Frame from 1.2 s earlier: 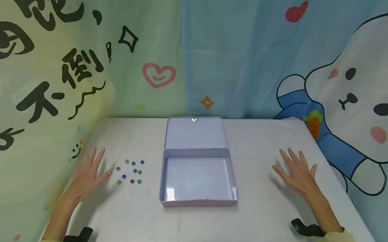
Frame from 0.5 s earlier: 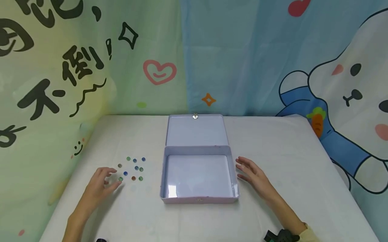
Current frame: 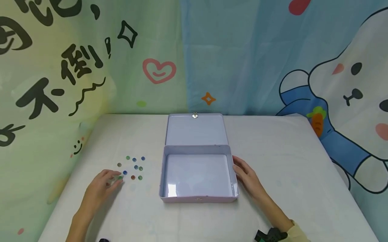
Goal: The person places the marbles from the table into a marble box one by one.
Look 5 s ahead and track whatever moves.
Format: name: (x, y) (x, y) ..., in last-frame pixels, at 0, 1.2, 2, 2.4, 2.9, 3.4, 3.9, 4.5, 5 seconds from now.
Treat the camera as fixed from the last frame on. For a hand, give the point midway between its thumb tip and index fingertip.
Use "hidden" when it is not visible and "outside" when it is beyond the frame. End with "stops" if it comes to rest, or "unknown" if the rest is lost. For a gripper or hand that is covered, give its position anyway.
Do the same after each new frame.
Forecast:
green glass marble: (120, 177) (128, 171) (196, 150) (224, 170) (224, 173) (225, 176) (224, 175) (231, 167) (231, 167)
left hand: (128, 177) (135, 171) (196, 153) (224, 169) (226, 178) (226, 177) (227, 176) (204, 142) (141, 143)

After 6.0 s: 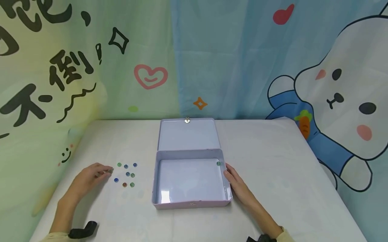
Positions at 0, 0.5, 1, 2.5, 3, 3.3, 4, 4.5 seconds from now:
brownish glass marble: (110, 171) (111, 171) (111, 172) (194, 146) (203, 159) (209, 167) (222, 185) (222, 185)
left hand: (118, 172) (118, 172) (118, 172) (198, 150) (219, 173) (220, 178) (220, 169) (176, 151)

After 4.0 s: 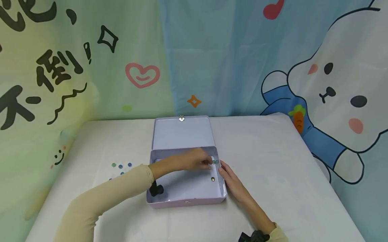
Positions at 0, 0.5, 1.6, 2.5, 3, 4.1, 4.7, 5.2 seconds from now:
green glass marble: (113, 165) (113, 165) (113, 165) (113, 165) (114, 165) (114, 162) (139, 140) (189, 136)
left hand: (215, 167) (169, 150) (116, 163) (120, 165) (121, 164) (121, 162) (146, 141) (192, 139)

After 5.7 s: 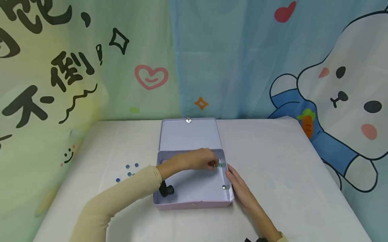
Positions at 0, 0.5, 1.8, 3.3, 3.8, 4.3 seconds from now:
dark blue glass marble: (118, 180) (118, 180) (118, 180) (119, 179) (121, 174) (133, 167)
left hand: (219, 167) (219, 174) (154, 151) (127, 179) (129, 175) (141, 168)

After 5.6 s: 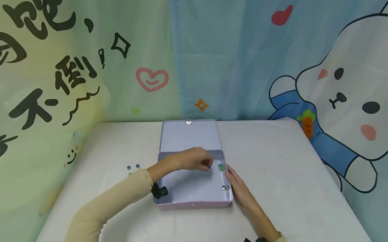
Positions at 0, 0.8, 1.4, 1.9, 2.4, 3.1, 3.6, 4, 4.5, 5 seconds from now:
dark blue glass marble: (210, 168) (190, 174) (170, 181) stops
green glass marble: (134, 185) (134, 185) (134, 185) (134, 185) (134, 185) (135, 185) (138, 182) (141, 175) (149, 163) (176, 153)
left hand: (213, 168) (210, 174) (210, 157) (156, 147) (136, 171) (143, 185) (144, 182) (148, 176) (156, 164) (180, 155)

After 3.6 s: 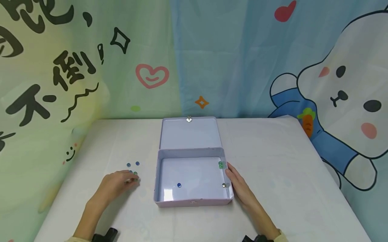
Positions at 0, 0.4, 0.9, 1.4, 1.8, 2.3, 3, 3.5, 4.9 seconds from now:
green glass marble: (138, 179) (142, 173) (150, 161) (177, 151) (199, 153) (211, 167) (199, 164) (187, 161) (187, 161)
left hand: (144, 180) (149, 174) (156, 162) (181, 153) (203, 155) (215, 168) (213, 173) (208, 152) (140, 169)

